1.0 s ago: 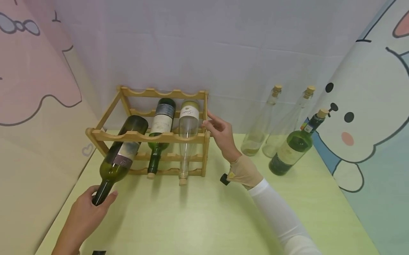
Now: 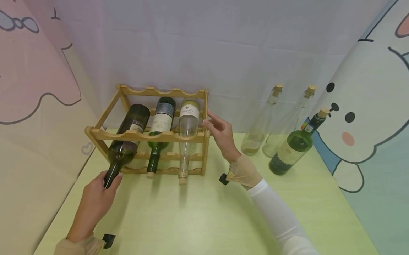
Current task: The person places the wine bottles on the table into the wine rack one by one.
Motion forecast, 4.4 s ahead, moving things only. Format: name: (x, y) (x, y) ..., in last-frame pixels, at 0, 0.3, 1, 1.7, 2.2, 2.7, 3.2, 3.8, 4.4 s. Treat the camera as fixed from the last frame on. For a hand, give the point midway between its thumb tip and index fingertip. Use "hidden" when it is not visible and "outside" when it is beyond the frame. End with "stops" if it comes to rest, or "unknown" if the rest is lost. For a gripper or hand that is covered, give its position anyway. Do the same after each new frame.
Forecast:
dark wine bottle with purple label: (128, 137) (130, 133) (132, 129) stops
left hand: (118, 176) (120, 173) (124, 167) (127, 163) stops

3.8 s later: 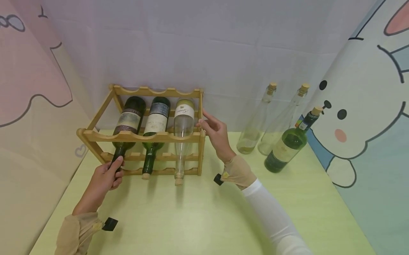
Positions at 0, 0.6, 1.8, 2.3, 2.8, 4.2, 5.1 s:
green wine bottle with cream and blue label: (289, 145) (289, 145) (289, 145) (289, 145) (289, 145) (292, 154) (278, 162)
left hand: (123, 163) (121, 164) (141, 163) (200, 175) (233, 185) stops
right hand: (201, 116) (207, 120) (298, 169) (291, 159) (280, 155) (281, 166) (282, 177)

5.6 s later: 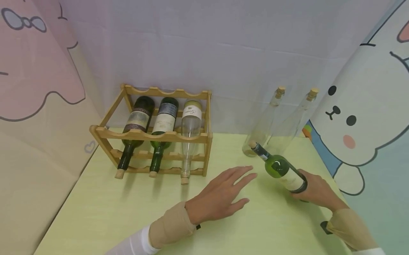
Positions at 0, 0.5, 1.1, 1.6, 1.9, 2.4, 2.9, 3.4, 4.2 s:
green wine bottle with cream and blue label: (282, 171) (279, 177) (274, 183) (272, 190) (271, 194) (272, 196) (272, 196) (270, 193) (267, 190)
left hand: (251, 189) (261, 189) (253, 181) (245, 188) (242, 196) (241, 201) (242, 203) (238, 202) (233, 200)
right hand: (290, 187) (293, 188) (295, 191) (293, 199) (294, 201) (293, 201) (291, 199) (287, 195) (292, 173)

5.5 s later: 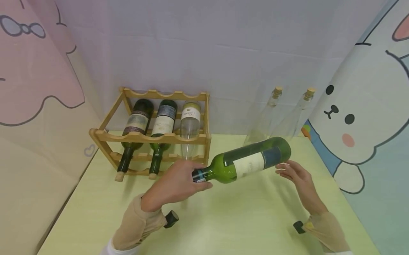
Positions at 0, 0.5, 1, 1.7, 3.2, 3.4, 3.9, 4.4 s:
green wine bottle with cream and blue label: (239, 164) (226, 146) (210, 133) (193, 127) (190, 128) (189, 128) (191, 121) (190, 114)
left hand: (210, 182) (198, 170) (185, 160) (169, 153) (179, 171) (180, 172) (186, 161) (191, 148)
right hand: (283, 165) (264, 154) (247, 147) (230, 132) (208, 125) stops

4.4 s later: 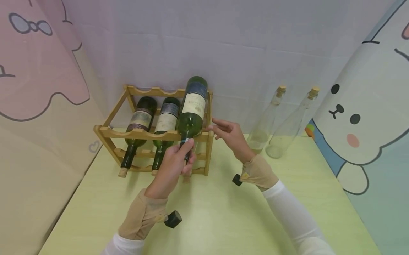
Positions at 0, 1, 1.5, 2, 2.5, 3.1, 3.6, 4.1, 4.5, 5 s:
left hand: (193, 146) (195, 153) (194, 149) (195, 146) (195, 148) (177, 146) (175, 146) (243, 178) (243, 177) (241, 179)
right hand: (210, 123) (210, 123) (210, 123) (210, 123) (210, 123) (234, 138) (270, 145) (262, 137) (256, 134) (253, 139)

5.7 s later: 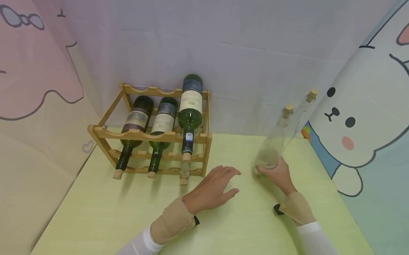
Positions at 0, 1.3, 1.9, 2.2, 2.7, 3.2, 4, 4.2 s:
clear glass bottle with cork: (272, 147) (273, 171) (271, 178) (268, 183) (265, 186) stops
left hand: (238, 183) (246, 185) (244, 179) (243, 186) (239, 195) (235, 202) (230, 200) (229, 200)
right hand: (264, 157) (286, 177) (290, 180) (290, 182) (287, 182) (287, 184) stops

